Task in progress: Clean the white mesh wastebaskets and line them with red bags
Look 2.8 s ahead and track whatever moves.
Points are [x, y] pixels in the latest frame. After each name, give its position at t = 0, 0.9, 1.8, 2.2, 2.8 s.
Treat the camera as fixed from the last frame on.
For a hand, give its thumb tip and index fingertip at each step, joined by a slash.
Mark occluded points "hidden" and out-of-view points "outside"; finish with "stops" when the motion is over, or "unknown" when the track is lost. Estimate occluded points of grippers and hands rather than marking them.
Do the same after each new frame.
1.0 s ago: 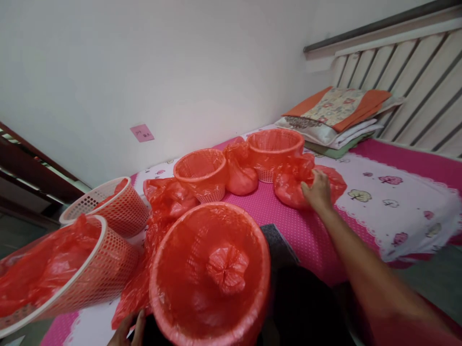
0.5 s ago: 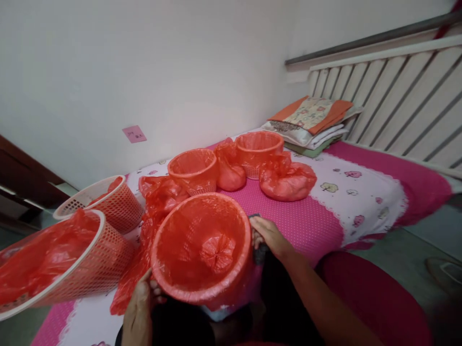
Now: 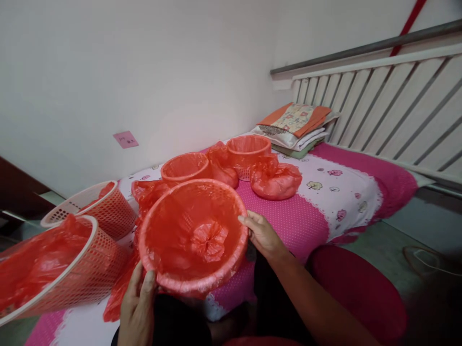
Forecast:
mesh wastebasket lined with a red bag: [193, 237] [245, 182] stops
left hand: [155, 266]/[154, 255] [198, 297]/[204, 289] [218, 299]/[223, 297] [221, 301]/[226, 300] [220, 305]/[225, 305]

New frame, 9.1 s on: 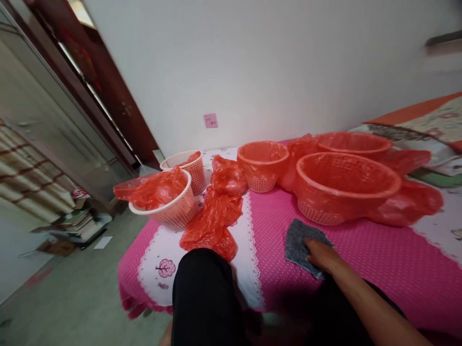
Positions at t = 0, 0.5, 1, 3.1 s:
right hand: [310, 257]/[303, 248] [317, 247]/[315, 247] [314, 244]/[313, 239] [305, 256]/[297, 244]

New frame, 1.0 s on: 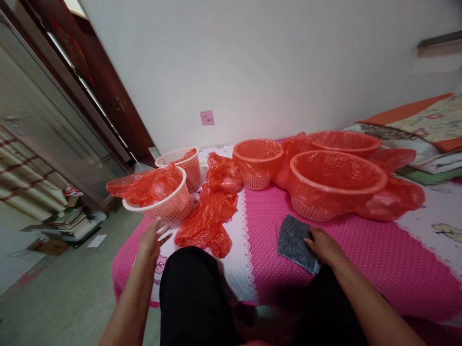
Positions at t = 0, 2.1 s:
right hand: [306, 240]/[305, 235] [298, 251]/[290, 240]

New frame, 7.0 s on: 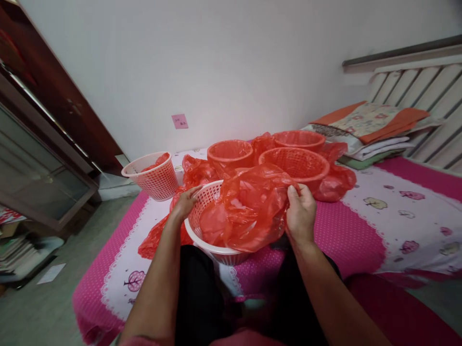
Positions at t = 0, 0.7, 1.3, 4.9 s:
red plastic bag with white tissues: [245, 210] [246, 224] [231, 230] [231, 219]
left hand: [201, 198]/[205, 187] [226, 230]/[227, 234] [184, 222]/[159, 205] [185, 231]/[183, 240]
right hand: [289, 186]/[285, 188] [283, 195]/[280, 195] [283, 198]/[286, 193] unknown

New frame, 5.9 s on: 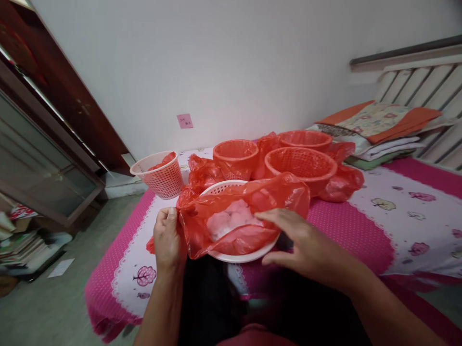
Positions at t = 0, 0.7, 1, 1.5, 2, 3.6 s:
left hand: [176, 205]/[177, 214] [231, 258]/[225, 225] [218, 239]/[225, 242] [228, 226]/[234, 218] [237, 230]/[249, 215] [241, 207]/[242, 211]
right hand: [264, 239]/[263, 223] [269, 218]/[267, 224] [270, 216]/[267, 222] [271, 217]/[253, 205] [263, 215]/[265, 222] [230, 248]/[224, 214]

